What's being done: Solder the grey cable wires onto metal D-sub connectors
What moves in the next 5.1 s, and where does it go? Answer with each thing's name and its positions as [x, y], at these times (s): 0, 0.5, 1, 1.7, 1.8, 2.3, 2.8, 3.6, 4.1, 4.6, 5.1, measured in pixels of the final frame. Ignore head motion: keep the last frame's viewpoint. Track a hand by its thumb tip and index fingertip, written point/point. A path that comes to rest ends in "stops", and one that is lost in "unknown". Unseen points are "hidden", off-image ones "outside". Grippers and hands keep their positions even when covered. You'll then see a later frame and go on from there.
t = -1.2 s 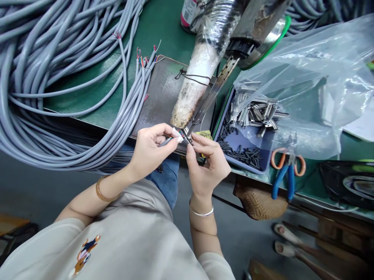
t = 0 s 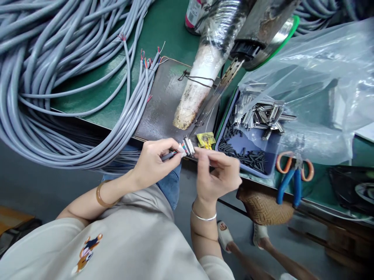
bunch of grey cables with stripped ends: [130, 119] [123, 124] [111, 146] [112, 119] [114, 116] [109, 113] stops
grey cable with coloured wires: hidden hidden hidden hidden hidden [123, 116] [159, 162] [155, 161] [155, 163] [156, 163] [150, 157]
thin piece of solder wire: [207, 124] [223, 136] [251, 158] [237, 153] [236, 153] [240, 158] [209, 127] [201, 132] [199, 136] [197, 139] [204, 141]
left hand: [180, 154]/[181, 157] [133, 157]/[128, 137] [101, 169]/[106, 144] [133, 141]/[129, 130] [139, 140]/[139, 130] [135, 113]/[133, 108] [182, 171]/[180, 166] [178, 167]/[170, 163] [178, 170]/[172, 165] [178, 169]/[171, 165] [168, 158]/[164, 161]

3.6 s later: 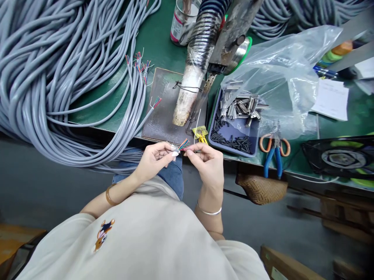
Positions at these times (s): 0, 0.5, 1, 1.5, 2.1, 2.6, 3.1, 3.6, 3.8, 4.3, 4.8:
thin piece of solder wire: [196, 127] [196, 130] [195, 132] [200, 133] [203, 133] [200, 135] [192, 141] [199, 139] [198, 128] [193, 131] [191, 133]
left hand: [183, 154]/[176, 154] [183, 157]/[177, 156] [183, 157]/[177, 155] [175, 149]/[171, 153] [180, 152]/[174, 154] [180, 153]/[174, 153] [176, 147]/[174, 154] [181, 151]/[169, 155] [180, 156]/[172, 157] [177, 156]/[173, 155] [185, 159]/[175, 157]
right hand: [185, 151]/[184, 153] [187, 148]/[184, 148] [186, 150]/[186, 153] [189, 151]/[189, 143] [207, 143]/[203, 146] [190, 150]/[186, 139] [175, 162]/[167, 154] [198, 152]/[190, 151] [186, 148]/[182, 147] [186, 146]/[182, 147] [181, 152]/[181, 155]

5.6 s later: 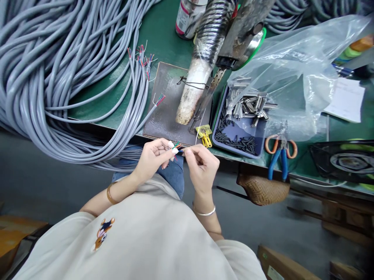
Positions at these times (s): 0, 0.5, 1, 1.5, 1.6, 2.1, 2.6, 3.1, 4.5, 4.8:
grey cable with coloured wires: [162, 151] [157, 151] [164, 152] [164, 152] [164, 152] [164, 152] [165, 154] [163, 152] [174, 175] [167, 148]
metal D-sub connector: hidden hidden hidden hidden hidden hidden hidden hidden [243, 114] [245, 126]
thin piece of solder wire: [199, 131] [195, 134] [200, 137] [201, 137] [202, 135] [202, 133] [199, 132] [205, 141] [226, 87] [228, 93]
left hand: [182, 152]/[172, 150] [164, 152]/[156, 153] [178, 154]/[169, 152] [181, 153]/[172, 154] [181, 153]/[172, 153] [182, 153]/[173, 153] [182, 157]/[176, 155] [182, 154]/[172, 153] [192, 187]/[185, 182] [182, 152]/[170, 148]
right hand: [186, 149]/[182, 154] [178, 156]/[176, 155] [179, 155]/[177, 156] [183, 156]/[177, 155] [182, 155]/[178, 154] [182, 154]/[177, 156] [192, 148]/[188, 153] [207, 154]/[206, 145] [242, 119]/[243, 121] [244, 130]/[245, 132]

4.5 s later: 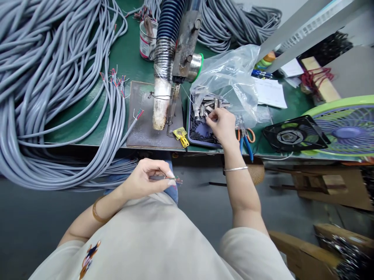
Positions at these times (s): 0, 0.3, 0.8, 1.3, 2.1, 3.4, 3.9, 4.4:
grey cable with coloured wires: [159, 176] [149, 154] [150, 151] [152, 147] [153, 143] stops
metal D-sub connector: [207, 115] [210, 124] [193, 144] [173, 141] [173, 139] stops
thin piece of solder wire: [189, 96] [192, 101] [188, 121] hidden hidden hidden hidden hidden
left hand: [175, 182]/[169, 179] [162, 154]/[152, 153] [166, 149]/[155, 150] [168, 146]/[159, 148] [170, 141]/[161, 143] [170, 142]/[161, 143] stops
right hand: [208, 119]/[209, 121] [210, 127]/[212, 129] [199, 145]/[202, 148] [177, 149]/[175, 149] [173, 144]/[175, 148] [173, 143]/[175, 147] [171, 143]/[172, 147] [170, 141]/[172, 144]

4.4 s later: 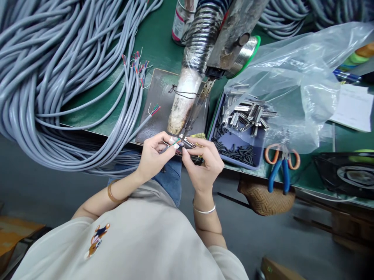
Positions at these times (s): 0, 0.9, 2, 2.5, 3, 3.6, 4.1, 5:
metal D-sub connector: [188, 143] [188, 143] [183, 151] [186, 145] [187, 144] [184, 145] stops
left hand: [180, 148]/[174, 147] [184, 148]/[174, 146] [178, 154]/[167, 152] [182, 149]/[172, 149] [181, 147]/[175, 148] [180, 149]/[173, 148] stops
right hand: [183, 148]/[184, 152] [184, 145]/[184, 151] [192, 161]/[193, 160] [185, 153]/[186, 157] [186, 150]/[187, 154] [185, 151]/[186, 155] [184, 149]/[185, 154] [182, 150]/[185, 157]

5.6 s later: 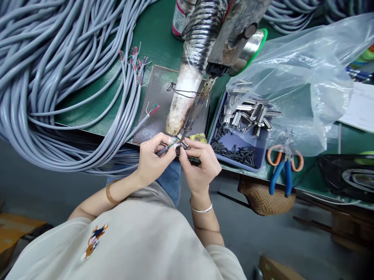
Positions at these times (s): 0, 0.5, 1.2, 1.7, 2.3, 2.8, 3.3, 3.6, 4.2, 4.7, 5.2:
grey cable with coloured wires: [162, 152] [162, 152] [160, 152] [160, 160] [159, 167] [159, 157] [159, 150] [160, 148] [162, 146] [161, 152] [159, 156]
metal D-sub connector: [183, 143] [182, 144] [179, 156] [177, 160] [176, 158] [178, 154] [178, 145] [180, 143] [182, 143] [182, 155] [180, 156]
thin piece of solder wire: hidden hidden hidden [205, 124] hidden hidden hidden hidden hidden [212, 118] [213, 132]
left hand: [176, 146]/[172, 150] [178, 148]/[173, 150] [174, 159]/[173, 151] [172, 168]/[175, 158] [175, 166]/[172, 165] [177, 163]/[166, 159] [176, 153]/[168, 153] [176, 149]/[171, 149] [178, 147]/[172, 147] [181, 156]/[171, 155] [179, 161]/[169, 158]
right hand: [181, 149]/[182, 154] [180, 150]/[182, 157] [188, 155]/[189, 158] [180, 163]/[175, 155] [184, 164]/[185, 169] [186, 162]/[187, 163] [182, 156]/[182, 158] [183, 154]/[185, 157] [183, 152]/[185, 156] [195, 158]/[193, 155] [213, 167]/[215, 164]

